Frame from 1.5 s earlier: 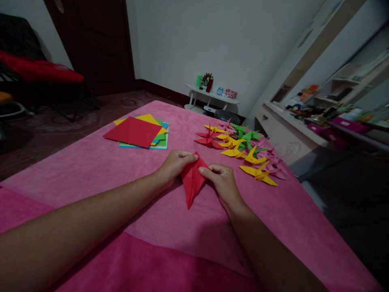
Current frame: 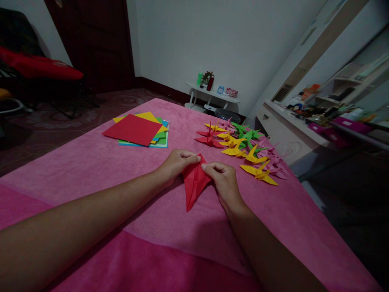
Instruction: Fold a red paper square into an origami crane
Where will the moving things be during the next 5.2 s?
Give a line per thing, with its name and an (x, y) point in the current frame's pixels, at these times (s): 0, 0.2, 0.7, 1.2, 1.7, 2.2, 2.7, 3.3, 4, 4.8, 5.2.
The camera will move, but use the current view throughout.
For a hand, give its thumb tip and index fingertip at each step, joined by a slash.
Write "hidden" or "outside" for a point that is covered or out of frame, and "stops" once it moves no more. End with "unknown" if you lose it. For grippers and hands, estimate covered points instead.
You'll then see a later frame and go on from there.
partly folded red origami paper: (195, 180) (195, 181) (196, 185) (194, 178) (194, 168) (207, 169) (206, 174) (204, 179) (198, 176) stops
left hand: (204, 160)/(200, 167) (203, 160)/(196, 168) (207, 164)/(201, 170) (201, 155)/(195, 163) (193, 146)/(190, 153) (202, 158)/(197, 156) (205, 165)/(206, 155) (205, 170)/(205, 166) (199, 167)/(200, 169) stops
right hand: (203, 166)/(203, 172) (203, 166)/(204, 174) (204, 168)/(205, 177) (200, 166)/(199, 172) (204, 162)/(203, 169) (212, 161)/(213, 165) (210, 166)/(212, 168) (209, 167)/(213, 167) (206, 171)/(202, 168) (205, 167)/(202, 167) (208, 168)/(204, 168)

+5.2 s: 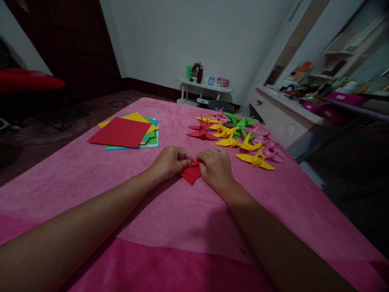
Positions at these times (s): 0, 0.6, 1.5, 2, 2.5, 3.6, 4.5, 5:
partly folded red origami paper: (193, 171) (194, 172) (199, 158) (198, 159) (193, 162) (193, 163) (196, 164) (202, 168)
left hand: (190, 163)/(192, 163) (190, 164)/(193, 164) (201, 156)/(198, 152) (198, 151)/(197, 153) (195, 146)/(192, 153) (195, 150)/(191, 156) (200, 152)/(198, 154) (198, 164)/(191, 167)
right hand: (202, 162)/(198, 162) (209, 166)/(204, 164) (202, 151)/(199, 152) (198, 154)/(197, 153) (192, 158)/(191, 159) (207, 155)/(205, 163) (203, 154)/(204, 151) (205, 154)/(206, 150)

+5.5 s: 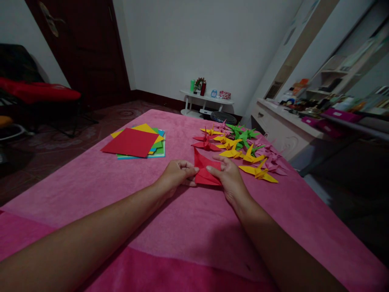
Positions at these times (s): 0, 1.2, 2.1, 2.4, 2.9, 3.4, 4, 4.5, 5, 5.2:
partly folded red origami paper: (206, 170) (208, 186) (208, 187) (207, 186) (206, 185) (206, 185) (208, 186) (208, 184) (217, 189) (218, 197)
left hand: (201, 170)/(196, 172) (194, 180)/(197, 181) (197, 180)/(194, 179) (197, 180)/(194, 180) (191, 179)/(190, 181) (199, 180)/(194, 177) (201, 184)/(194, 176) (203, 186)/(194, 176) (204, 186)/(196, 174) (205, 186)/(199, 171)
right hand: (207, 165)/(214, 156) (207, 186)/(204, 181) (209, 185)/(215, 190) (207, 185)/(214, 192) (207, 185)/(213, 192) (206, 186)/(212, 192) (210, 188)/(216, 193) (211, 190)/(215, 194) (214, 178)/(213, 180) (216, 188)/(220, 187)

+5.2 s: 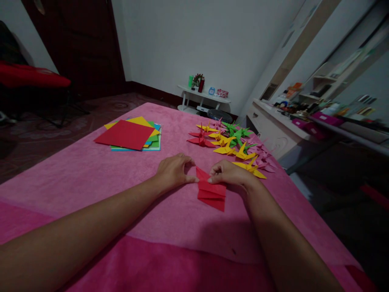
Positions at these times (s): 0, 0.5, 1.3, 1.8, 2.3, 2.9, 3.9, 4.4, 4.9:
partly folded red origami paper: (210, 190) (192, 180) (193, 181) (190, 181) (193, 186) (190, 187) (193, 195) (195, 188) (194, 187)
left hand: (199, 180)/(193, 165) (200, 160)/(196, 165) (201, 162)/(197, 165) (199, 159)/(197, 159) (198, 161)/(195, 163) (196, 158)/(192, 165) (196, 161)/(193, 168) (192, 154)/(195, 164) (196, 157)/(195, 164)
right hand: (209, 182)/(212, 181) (196, 166)/(202, 171) (201, 157)/(202, 161) (199, 159)/(198, 162) (197, 161)/(198, 166) (193, 164)/(196, 166) (195, 165)/(198, 171) (199, 161)/(201, 165) (198, 160)/(201, 165)

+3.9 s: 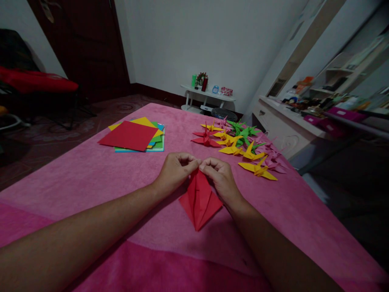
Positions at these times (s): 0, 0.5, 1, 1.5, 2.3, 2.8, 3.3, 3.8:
partly folded red origami paper: (199, 199) (200, 191) (200, 190) (200, 191) (200, 193) (199, 195) (199, 194) (199, 197)
left hand: (201, 162)/(199, 170) (198, 155)/(200, 165) (202, 158)/(201, 166) (203, 161)/(203, 168) (204, 163)/(200, 169) (200, 163)/(196, 167) (204, 162)/(203, 168) (207, 166)/(204, 172)
right hand: (201, 167)/(204, 173) (204, 162)/(207, 167) (204, 161)/(207, 167) (204, 161)/(209, 170) (203, 162)/(208, 170) (201, 164)/(206, 172) (204, 163)/(206, 164) (206, 162)/(206, 165)

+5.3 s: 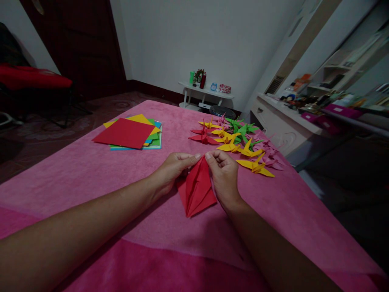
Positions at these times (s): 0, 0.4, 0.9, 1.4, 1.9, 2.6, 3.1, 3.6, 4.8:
partly folded red origami paper: (197, 188) (196, 189) (195, 191) (191, 188) (189, 182) (188, 178) (187, 182) (188, 183) (190, 184)
left hand: (204, 157)/(198, 168) (205, 158)/(194, 170) (203, 160)/(196, 166) (203, 159)/(197, 162) (206, 160)/(198, 165) (203, 168)/(204, 160) (192, 167)/(199, 168) (197, 171)/(198, 172) (201, 173)/(198, 172)
right hand: (208, 154)/(207, 158) (207, 155)/(206, 159) (202, 156)/(204, 164) (205, 152)/(207, 159) (208, 153)/(208, 159) (209, 153)/(208, 158) (207, 169)/(209, 174) (205, 173)/(209, 178) (205, 174)/(208, 178)

